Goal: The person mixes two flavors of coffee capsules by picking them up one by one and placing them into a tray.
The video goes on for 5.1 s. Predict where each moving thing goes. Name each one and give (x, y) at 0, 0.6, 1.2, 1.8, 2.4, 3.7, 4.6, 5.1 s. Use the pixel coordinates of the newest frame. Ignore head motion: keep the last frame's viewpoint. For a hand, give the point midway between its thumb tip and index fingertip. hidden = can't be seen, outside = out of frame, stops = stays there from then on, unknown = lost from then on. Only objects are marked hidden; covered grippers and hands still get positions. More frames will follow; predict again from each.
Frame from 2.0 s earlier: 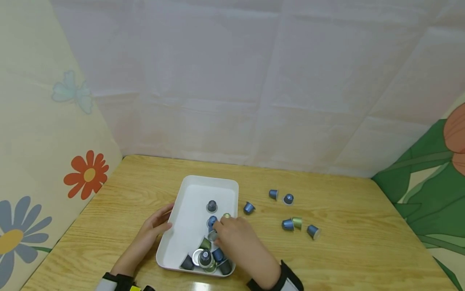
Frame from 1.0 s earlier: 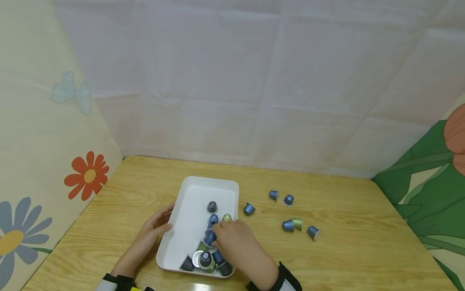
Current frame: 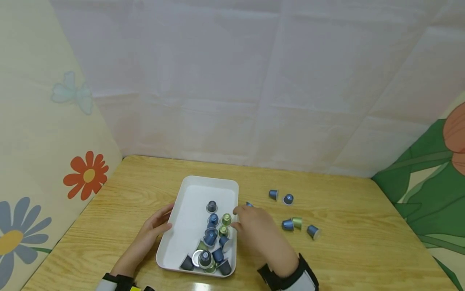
right hand: (243, 222) (263, 217) (278, 210) (283, 212) (286, 218) (290, 227) (283, 215) (267, 216)

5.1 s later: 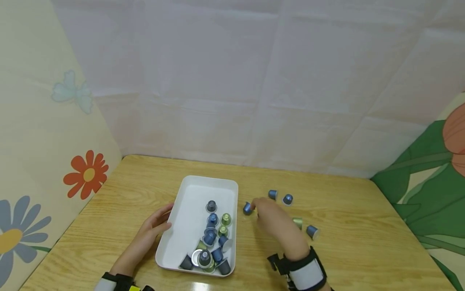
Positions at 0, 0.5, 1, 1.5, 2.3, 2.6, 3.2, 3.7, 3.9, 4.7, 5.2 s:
right hand: (266, 216) (254, 216) (238, 224) (232, 232) (234, 228) (237, 223) (250, 210) (256, 209) (257, 209) (250, 206) (249, 205)

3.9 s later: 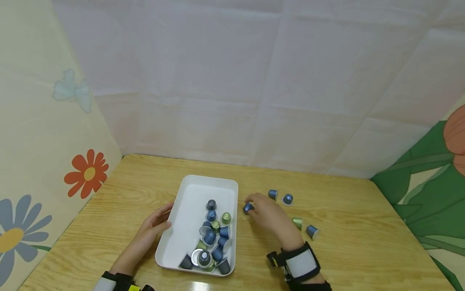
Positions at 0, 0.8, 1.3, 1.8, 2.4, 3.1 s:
blue coffee capsule: (248, 208) (245, 204) (244, 205) (246, 201) (243, 199) (227, 210)
right hand: (257, 208) (250, 206) (249, 205) (252, 201) (248, 200) (232, 212)

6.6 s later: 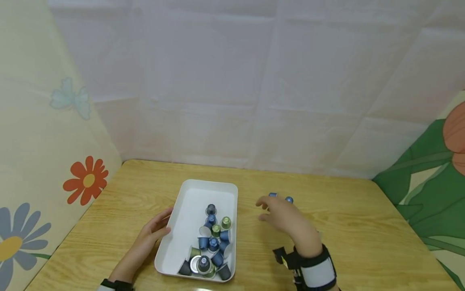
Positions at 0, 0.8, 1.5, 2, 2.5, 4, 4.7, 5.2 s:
right hand: (267, 213) (296, 210) (304, 214) (305, 217) (306, 220) (307, 223) (306, 216) (306, 211)

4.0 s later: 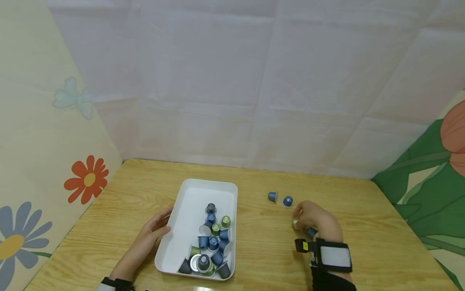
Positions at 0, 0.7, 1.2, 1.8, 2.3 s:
right hand: (306, 222) (306, 215) (305, 211) (300, 208) (288, 208)

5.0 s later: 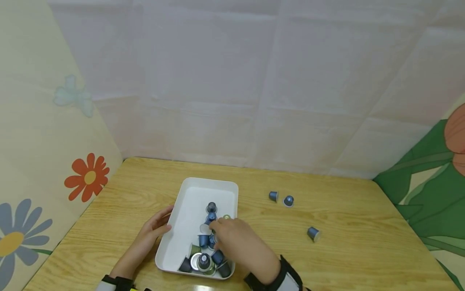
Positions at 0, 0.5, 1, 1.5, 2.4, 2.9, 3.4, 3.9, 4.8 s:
right hand: (222, 240) (224, 237) (234, 220) (255, 220) (299, 233) (319, 238) (327, 242) (321, 240) (318, 242)

